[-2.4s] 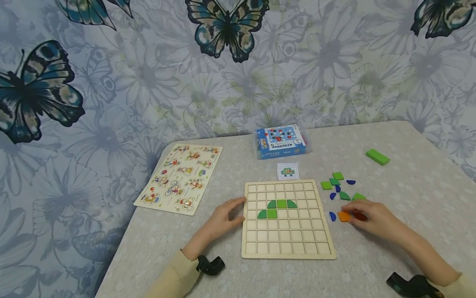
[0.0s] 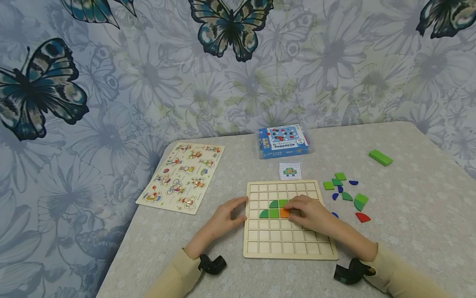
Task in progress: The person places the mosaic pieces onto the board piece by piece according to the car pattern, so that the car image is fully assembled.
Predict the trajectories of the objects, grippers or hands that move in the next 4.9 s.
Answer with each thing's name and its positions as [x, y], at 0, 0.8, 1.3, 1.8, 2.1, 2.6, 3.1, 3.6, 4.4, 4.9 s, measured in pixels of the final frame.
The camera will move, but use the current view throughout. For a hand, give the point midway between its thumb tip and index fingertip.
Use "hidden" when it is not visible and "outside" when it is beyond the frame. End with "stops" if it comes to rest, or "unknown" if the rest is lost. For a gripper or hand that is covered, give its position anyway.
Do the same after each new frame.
red quarter-circle tile: [362, 218] [362, 218] [362, 218] [361, 216] [360, 216] [339, 198] [300, 204] [295, 209] [295, 213] [295, 214]
right hand: [279, 213] [330, 200] [355, 211] [349, 215] [349, 214] [329, 198] [288, 204] [284, 210] [283, 214] [286, 209]

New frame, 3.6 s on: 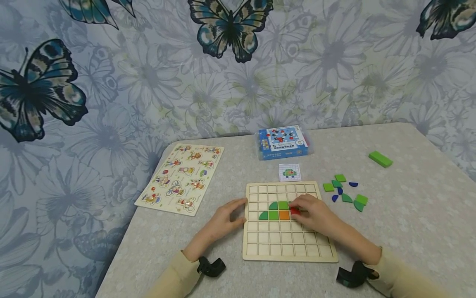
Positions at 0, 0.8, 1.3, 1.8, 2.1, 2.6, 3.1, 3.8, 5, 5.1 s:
dark green quarter-circle tile: [337, 184] [337, 184] [337, 184] [337, 184] [337, 184] [335, 183] [335, 182] [320, 186] [304, 214] [304, 214]
right hand: [284, 211] [282, 216] [285, 210] [335, 186] [337, 185] [327, 183] [326, 182] [310, 187] [293, 215] [293, 215]

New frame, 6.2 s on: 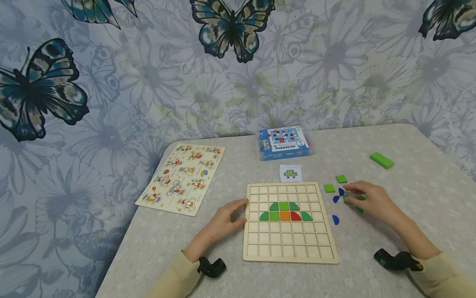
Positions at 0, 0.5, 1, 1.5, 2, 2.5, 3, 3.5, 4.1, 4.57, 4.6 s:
dark green quarter-circle tile: [347, 196] [348, 197] [338, 193] [320, 205] [309, 215] [336, 202] [348, 207] [353, 209] [352, 214] stops
right hand: [338, 194] [336, 196] [327, 193] [309, 206] [297, 216] [324, 201] [332, 205] [336, 208] [342, 209] [339, 214] [338, 214]

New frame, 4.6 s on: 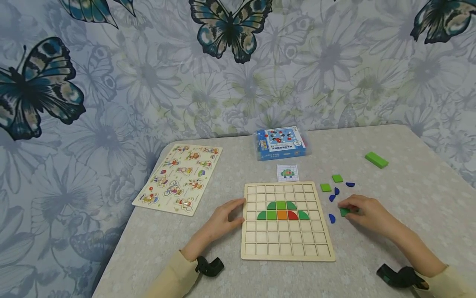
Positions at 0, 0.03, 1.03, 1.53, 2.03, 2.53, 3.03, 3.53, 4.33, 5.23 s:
dark green quarter-circle tile: [344, 212] [344, 212] [315, 214] [305, 222] stops
light green square tile: [358, 199] [358, 199] [358, 199] [358, 199] [358, 199] [358, 199] [358, 199] [358, 200] [340, 192] [295, 215]
right hand: [334, 212] [334, 212] [305, 214] [294, 224] [294, 224] [301, 217] [349, 197] [354, 199] [336, 193] [290, 216]

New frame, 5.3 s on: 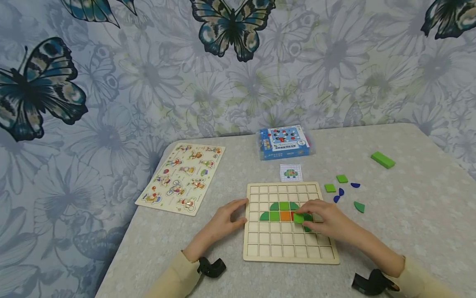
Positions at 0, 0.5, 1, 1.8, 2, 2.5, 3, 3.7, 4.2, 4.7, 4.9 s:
light green square tile: [342, 179] [342, 179] [342, 179] [342, 179] [342, 179] [342, 179] [341, 179] [334, 177] [318, 188] [295, 212] [290, 216]
right hand: [293, 220] [292, 226] [291, 227] [310, 198] [323, 182] [333, 176] [336, 177] [327, 175] [311, 188] [287, 211] [281, 217]

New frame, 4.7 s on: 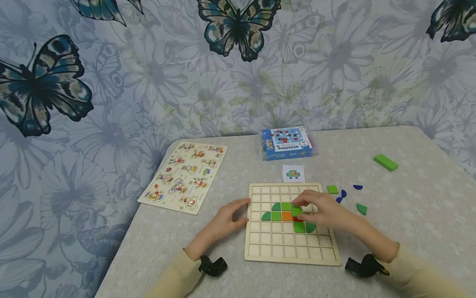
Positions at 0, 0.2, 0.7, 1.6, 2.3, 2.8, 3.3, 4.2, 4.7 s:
light green square tile: [297, 212] [292, 216] [288, 224] stops
light green square tile: [332, 190] [332, 190] [332, 190] [332, 190] [332, 190] [333, 189] [333, 187] [290, 210] [278, 224]
right hand: [289, 211] [283, 217] [279, 224] [281, 227] [316, 193] [326, 189] [328, 186] [284, 212] [271, 225]

